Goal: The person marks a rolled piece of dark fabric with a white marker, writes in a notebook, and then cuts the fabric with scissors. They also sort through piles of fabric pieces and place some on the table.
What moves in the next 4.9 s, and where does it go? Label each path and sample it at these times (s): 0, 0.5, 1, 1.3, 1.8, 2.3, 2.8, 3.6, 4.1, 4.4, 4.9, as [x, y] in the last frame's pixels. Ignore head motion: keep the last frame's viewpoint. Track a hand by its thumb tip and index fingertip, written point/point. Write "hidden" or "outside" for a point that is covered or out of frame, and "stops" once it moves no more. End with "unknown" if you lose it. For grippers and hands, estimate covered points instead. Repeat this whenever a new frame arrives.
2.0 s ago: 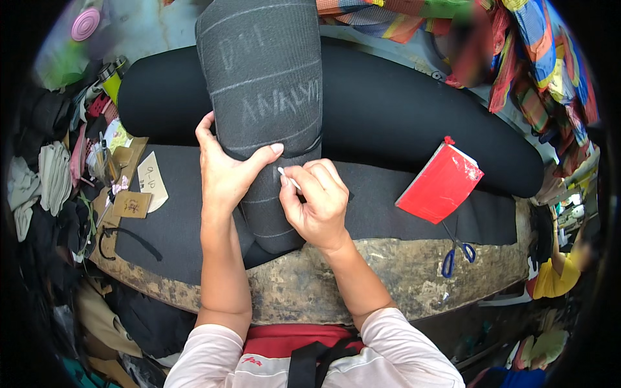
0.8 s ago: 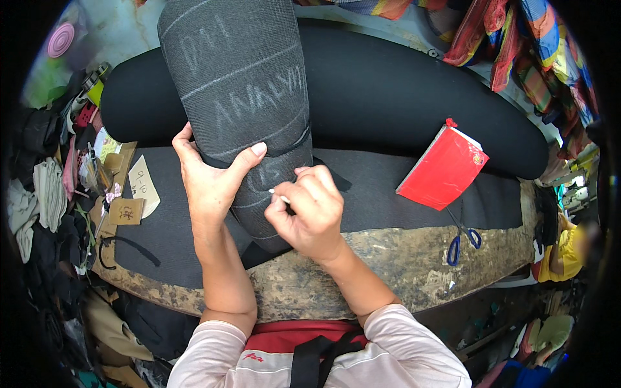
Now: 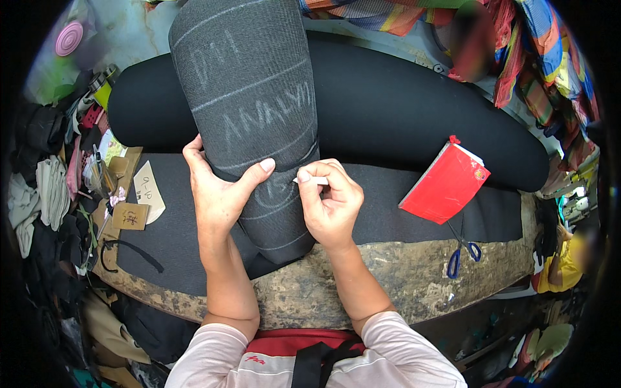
rolled gray fabric bundle: [255, 129] [255, 130] [255, 131] [256, 131] [229, 145] [154, 249] [179, 257] [188, 246] [192, 241] [192, 239] [197, 238]
white chalk marker: [312, 180] [313, 171] [303, 178] [320, 183] [310, 182] [272, 263] [247, 288] [246, 271] [251, 253] stops
left hand: [268, 160]/[210, 133] [269, 162]/[211, 133] [270, 161]/[212, 132] [271, 169]/[205, 132] [263, 241]/[225, 199] [217, 323]/[198, 281] [247, 296]/[190, 270] [265, 285]/[201, 249] [265, 286]/[202, 250] stops
right hand: [301, 172]/[304, 174] [305, 164]/[305, 164] [292, 172]/[295, 169] [310, 176]/[308, 179] [326, 177]/[313, 169] [276, 270]/[266, 256] [245, 287]/[242, 284] [244, 273]/[241, 271] [247, 252]/[244, 250] [243, 253]/[241, 253] [249, 251]/[247, 249]

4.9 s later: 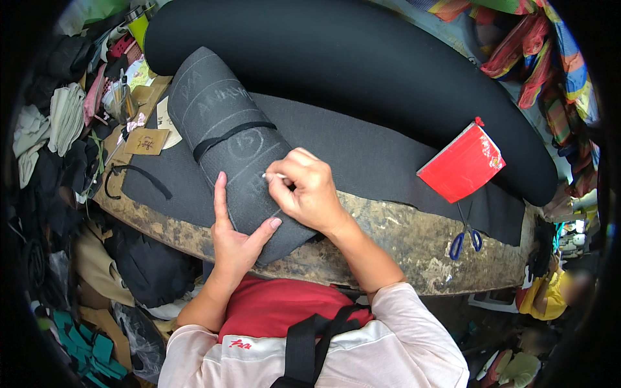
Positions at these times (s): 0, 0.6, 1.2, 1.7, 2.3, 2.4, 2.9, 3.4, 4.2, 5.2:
rolled gray fabric bundle: [235, 142] [236, 143] [235, 145] [231, 149] [166, 207] [127, 205] hidden hidden hidden hidden
white chalk marker: [275, 176] [284, 169] [294, 168] [297, 162] [321, 159] [316, 160] [315, 164] [308, 165] [304, 166] [307, 171]
brown cardboard tag: [146, 142] [146, 142] [146, 142] [146, 142] [146, 142] [146, 142] [146, 142] [146, 142] [159, 132] [154, 75]
cream card marked 9-10: [167, 122] [167, 122] [167, 122] [167, 122] [167, 122] [167, 122] [167, 122] [167, 122] [183, 114] hidden
left hand: [277, 222]/[222, 172] [275, 222]/[221, 173] [275, 224]/[220, 177] [279, 228]/[204, 190] [166, 313]/[156, 254] [129, 309]/[116, 256] [28, 158]/[23, 180] [180, 186]/[160, 174] [196, 135]/[181, 118] [166, 128]/[147, 125]
right hand: [275, 177]/[274, 175] [280, 171]/[282, 170] [292, 170]/[292, 170] [299, 160]/[298, 162] [328, 155]/[325, 149] [324, 158]/[321, 152] [318, 161]/[316, 158] [312, 165]/[309, 158] [309, 163]/[304, 158] [311, 171]/[306, 166]

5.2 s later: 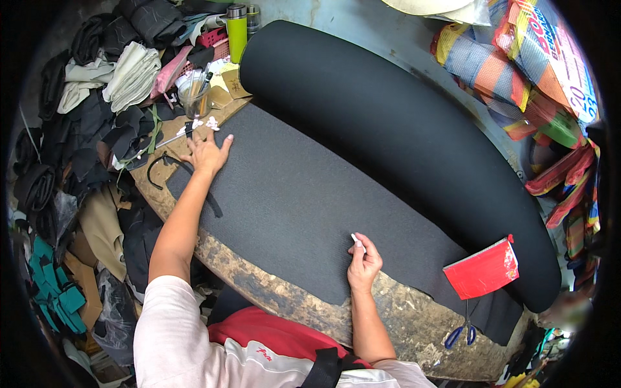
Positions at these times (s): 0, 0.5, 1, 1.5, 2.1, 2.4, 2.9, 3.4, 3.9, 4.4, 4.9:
white chalk marker: [357, 242] [360, 239] [288, 234] hidden hidden hidden hidden hidden [178, 151] stops
red notebook: [481, 270] [481, 270] [481, 270] [481, 270] [481, 270] [481, 270] [465, 251] [411, 235] [385, 235] [368, 236] [368, 236]
left hand: [231, 141]/[212, 128] [223, 129]/[207, 115] [293, 219]/[300, 222] [293, 167]/[297, 147] unknown
right hand: [358, 241]/[355, 235] [360, 241]/[357, 234] [310, 259]/[332, 233] [307, 244]/[320, 232] [316, 242]/[324, 234] [489, 280]/[498, 296] [480, 275]/[482, 271] [412, 276]/[428, 248] [357, 275]/[383, 247] [327, 280]/[347, 253] [326, 284]/[346, 257]

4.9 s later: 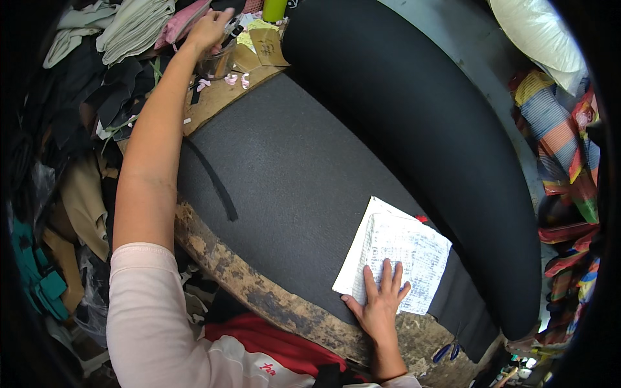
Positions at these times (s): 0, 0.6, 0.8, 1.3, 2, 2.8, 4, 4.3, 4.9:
red notebook: [396, 254] [396, 254] [396, 254] [396, 254] [396, 254] [396, 254] [396, 254] [396, 254] [391, 266]
yellowish ballpoint pen: hidden hidden [219, 38] [345, 124] hidden hidden hidden hidden hidden
clear pen with black ends: hidden hidden hidden hidden hidden [223, 18] [420, 276] [469, 298] [419, 305]
translucent pen cap: hidden hidden hidden hidden hidden hidden [393, 271] [367, 193] [359, 198]
left hand: [235, 14]/[224, 14] [223, 47]/[238, 39] [225, 28]/[230, 20] [350, 86]/[359, 82] [216, 29]/[225, 11] outside [391, 281]/[395, 270] [365, 194]/[359, 203] [371, 224]/[364, 208]
right hand: [342, 298]/[366, 272] [343, 300]/[367, 272] [343, 299]/[367, 271] [354, 290]/[381, 256] [345, 270]/[363, 254] [345, 271]/[364, 255] [397, 272]/[397, 268] [470, 282]/[465, 281] [414, 294]/[429, 294]

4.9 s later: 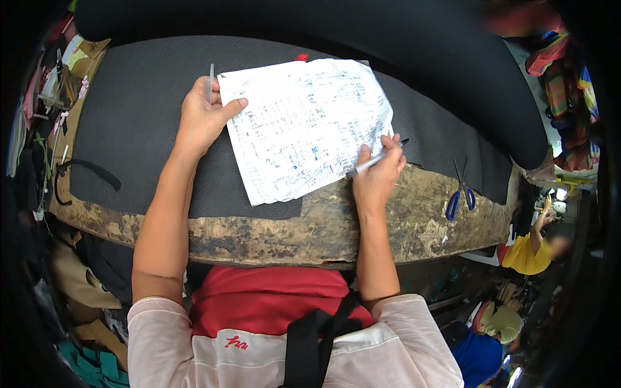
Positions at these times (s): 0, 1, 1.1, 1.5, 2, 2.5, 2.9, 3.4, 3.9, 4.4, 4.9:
red notebook: [306, 128] [315, 129] [321, 127] [312, 131] [320, 133] [317, 123] [317, 122] [316, 121] [316, 122] [285, 107] [284, 109]
clear pen with black ends: [377, 158] [379, 163] [397, 166] [368, 161] [301, 202] [321, 126] [315, 131] [306, 130] [349, 124] [402, 129] [394, 127]
translucent pen cap: [212, 83] [218, 84] [217, 83] [215, 84] [218, 83] [224, 82] [228, 85] [229, 85] [226, 85] [187, 76] [187, 76]
left hand: [242, 98]/[229, 88] [244, 108]/[237, 87] [242, 108]/[236, 87] [241, 106]/[234, 86] [248, 102]/[234, 86] [251, 115]/[236, 84] [245, 125]/[240, 86] [246, 124]/[242, 89] [244, 122]/[238, 89] [212, 101]/[200, 77] [210, 99]/[200, 78]
right hand: [362, 147]/[383, 139] [332, 156]/[391, 133] [356, 147]/[412, 136] [346, 152]/[370, 137] [282, 204]/[279, 186] [302, 93]/[289, 107] [268, 113]/[282, 124] [267, 119]/[279, 135] [323, 91]/[324, 110] [406, 94]/[386, 98] [395, 92]/[382, 97]

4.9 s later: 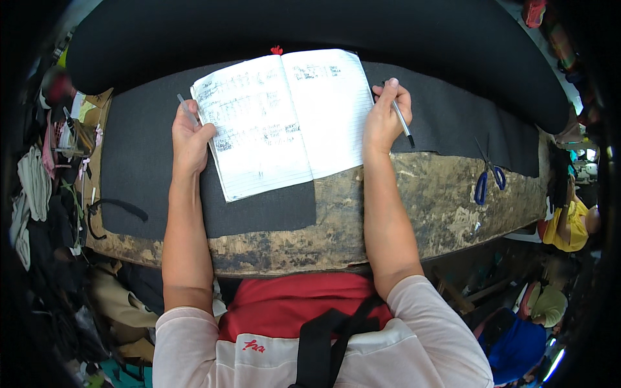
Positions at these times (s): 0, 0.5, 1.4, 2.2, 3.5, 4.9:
red notebook: [286, 121] [287, 122] [294, 117] [294, 117] [298, 128] [89, 188]
clear pen with black ends: [401, 116] [398, 114] [330, 121] [306, 141] hidden hidden
translucent pen cap: [187, 111] [188, 110] [258, 141] [279, 146] hidden hidden
left hand: [214, 126]/[199, 109] [215, 126]/[202, 110] [270, 149]/[257, 152] [285, 150]/[276, 153] [200, 99]/[237, 106] [104, 207]/[94, 222]
right hand: [392, 80]/[382, 87] [386, 81]/[383, 86] [281, 123]/[281, 127] [350, 106]/[319, 135] [346, 120]/[372, 101] [276, 145]/[285, 138]

